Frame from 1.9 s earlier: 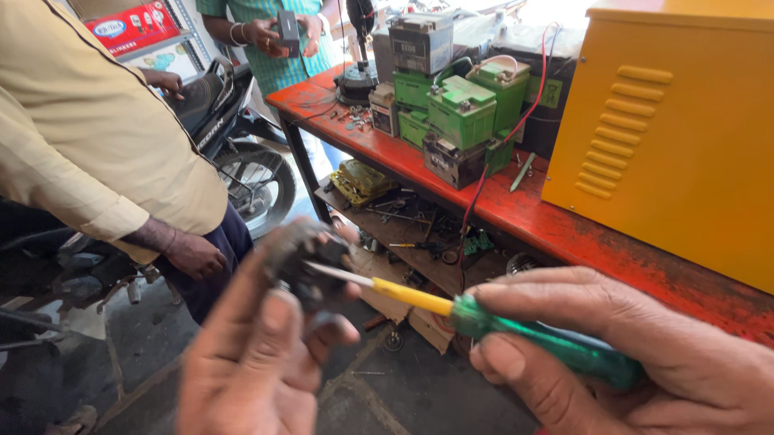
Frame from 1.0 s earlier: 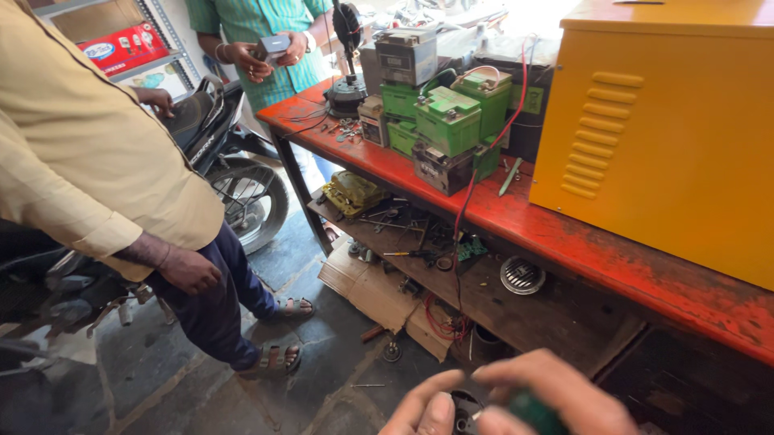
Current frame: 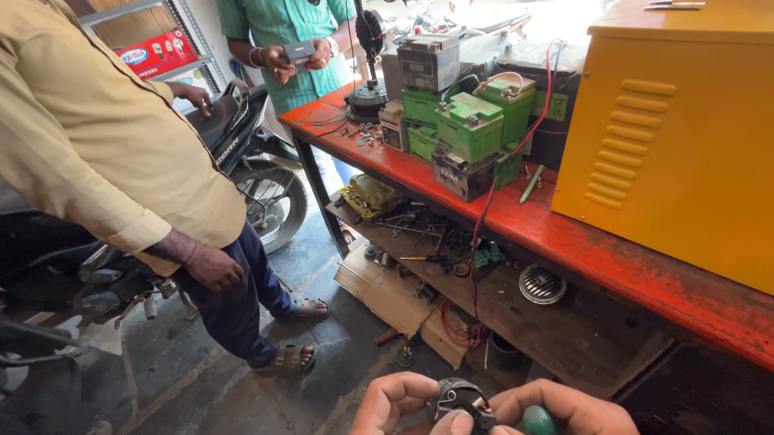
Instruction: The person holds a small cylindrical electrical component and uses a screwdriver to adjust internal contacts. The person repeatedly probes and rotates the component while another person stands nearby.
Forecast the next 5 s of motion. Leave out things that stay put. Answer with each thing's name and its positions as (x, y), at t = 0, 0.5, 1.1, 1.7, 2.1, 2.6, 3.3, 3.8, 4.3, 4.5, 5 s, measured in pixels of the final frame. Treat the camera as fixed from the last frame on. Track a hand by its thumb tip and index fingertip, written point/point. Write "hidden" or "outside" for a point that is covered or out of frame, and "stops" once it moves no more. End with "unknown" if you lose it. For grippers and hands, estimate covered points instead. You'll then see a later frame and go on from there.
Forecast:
round black electrical component: (461, 407) (476, 408) (479, 407) (487, 414) (489, 417) (477, 409) (446, 384) (439, 391) (467, 385) (473, 375) (470, 355)
green and yellow screwdriver: (537, 422) (546, 416) (532, 417) (538, 423) (545, 429) (569, 429) outside outside outside outside (543, 414)
left hand: (463, 400)/(426, 378) (470, 415)/(447, 391) (446, 413)/(449, 397) (457, 423)/(458, 408) (467, 426)/(464, 405) (469, 401)/(444, 379) (433, 363)/(426, 349) (418, 358)/(428, 359) (436, 359)/(441, 360) (444, 352)/(446, 343) (455, 350)/(462, 323)
right hand: (500, 425)/(505, 415) (511, 426)/(512, 418) (502, 409)/(508, 410) (511, 426)/(517, 420) (520, 429)/(524, 425) (526, 416)/(523, 403) (472, 410)/(495, 387) (468, 421)/(487, 391) (497, 403)/(507, 380) (502, 398)/(520, 391) (492, 385)/(505, 378)

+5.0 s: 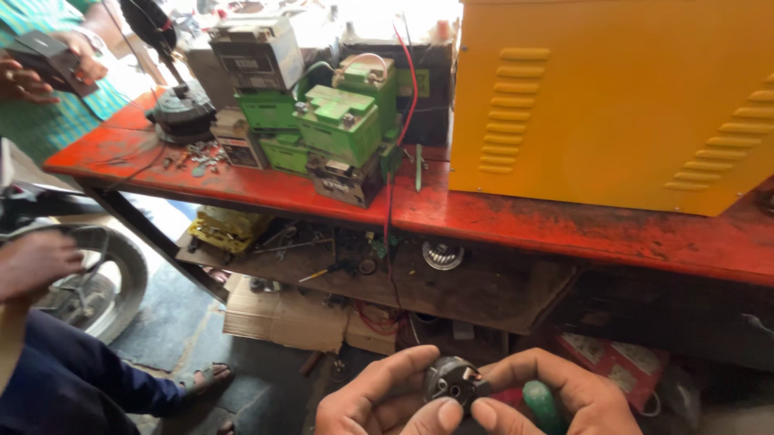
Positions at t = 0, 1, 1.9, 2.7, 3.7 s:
round black electrical component: (453, 384) (332, 415) outside outside outside
green and yellow screwdriver: (541, 406) (401, 395) outside (465, 376) (404, 434)
left hand: (447, 398)/(429, 353) (336, 412)/(326, 374) outside/(347, 433) (218, 422)/(285, 385) outside/(195, 427)
right hand: (486, 403)/(489, 385) (361, 414)/(369, 391) outside (477, 403)/(462, 362) outside/(425, 392)

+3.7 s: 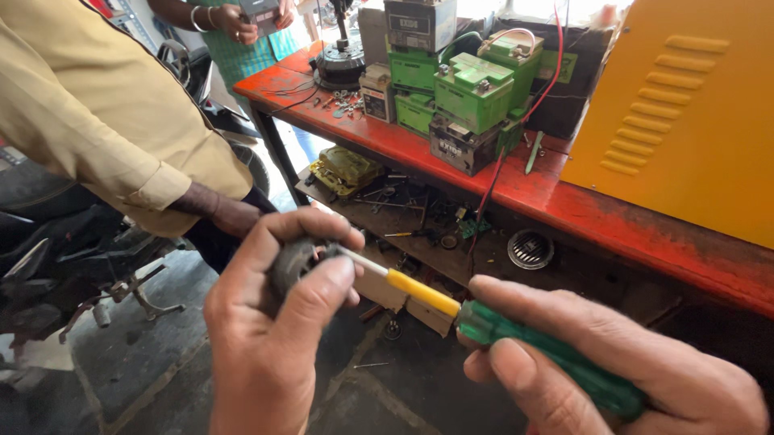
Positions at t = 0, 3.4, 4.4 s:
round black electrical component: (308, 269) (462, 409) (470, 400)
green and yellow screwdriver: (478, 321) (518, 407) (529, 409)
left hand: (336, 265)/(343, 236) (480, 395)/(465, 394) (496, 388)/(477, 366)
right hand: (505, 362)/(505, 300) (487, 412)/(487, 421) (492, 405)/(499, 398)

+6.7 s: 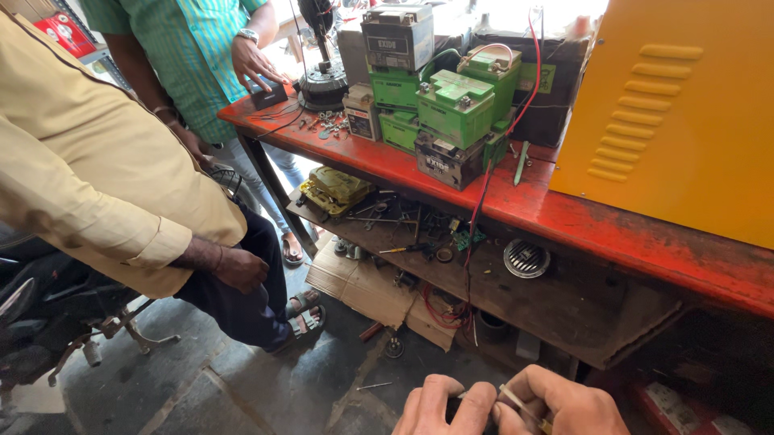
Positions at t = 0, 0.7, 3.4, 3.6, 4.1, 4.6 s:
round black electrical component: (469, 413) (375, 289) (324, 294) (416, 379) (453, 401) (451, 411)
green and yellow screwdriver: (542, 425) (557, 427) (509, 427) (543, 418) (504, 425) outside
left hand: (493, 414)/(488, 390) (415, 313)/(385, 247) (297, 295)/(327, 254) (380, 356)/(413, 330) (434, 384)/(443, 353) (429, 392)/(441, 363)
right hand: (506, 411)/(513, 401) (509, 375)/(508, 378) (480, 428)/(482, 415) (494, 422)/(497, 382) (481, 426)/(476, 414) (477, 432)/(468, 420)

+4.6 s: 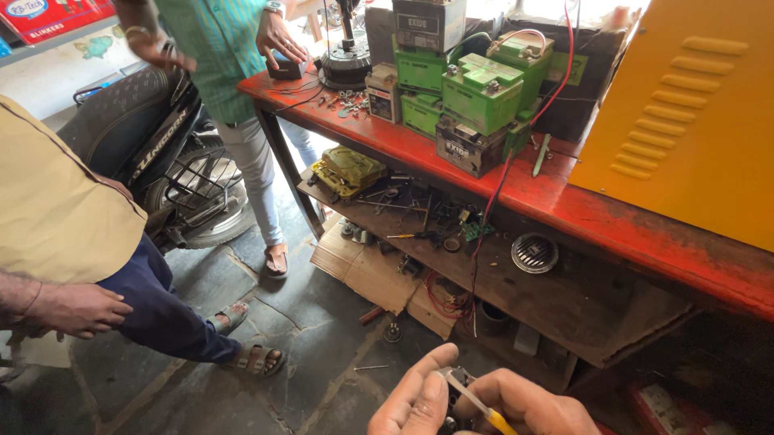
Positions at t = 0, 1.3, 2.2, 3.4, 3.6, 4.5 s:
round black electrical component: (455, 396) (345, 246) (374, 241) (316, 251) (328, 296) (332, 282)
green and yellow screwdriver: (504, 427) (501, 418) (512, 381) (500, 374) (497, 380) (501, 338)
left hand: (435, 376)/(447, 349) (288, 236)/(339, 214) (369, 262)/(360, 208) (262, 249)/(310, 208) (275, 258)/(334, 234) (309, 246)/(332, 232)
right hand: (480, 419)/(470, 407) (483, 419)/(475, 380) (496, 386)/(496, 350) (489, 379)/(495, 351) (483, 381)/(487, 350) (502, 345)/(494, 323)

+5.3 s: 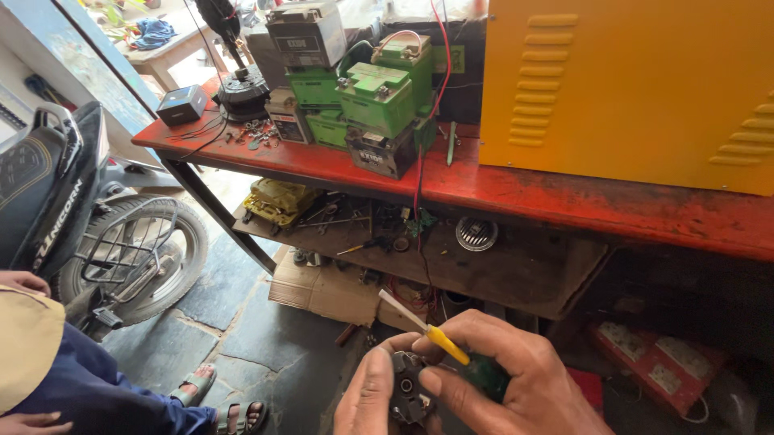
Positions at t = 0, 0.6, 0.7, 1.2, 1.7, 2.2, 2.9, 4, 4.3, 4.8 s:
round black electrical component: (409, 387) (407, 399) (411, 399) (419, 392) (409, 373) (388, 372) (391, 369) (380, 387) stops
green and yellow screwdriver: (468, 362) (460, 379) (463, 387) (462, 407) (452, 404) (448, 398) (442, 390) (437, 337) (443, 333) (449, 331)
left hand: (370, 341)/(414, 337) (391, 359)/(418, 355) (388, 362)/(417, 363) (400, 357)/(425, 361) (411, 323)/(432, 341) (394, 331)/(412, 346) (380, 318)/(405, 329) (384, 358)/(384, 357) (381, 372)/(387, 358) (390, 373)/(393, 358)
right hand: (427, 377)/(421, 359) (420, 393)/(421, 369) (418, 397)/(421, 372) (430, 402)/(425, 381) (434, 376)/(435, 354) (410, 380)/(408, 364) (406, 374)/(405, 353) (420, 356)/(404, 343) (422, 357)/(411, 343) (423, 360)/(412, 338)

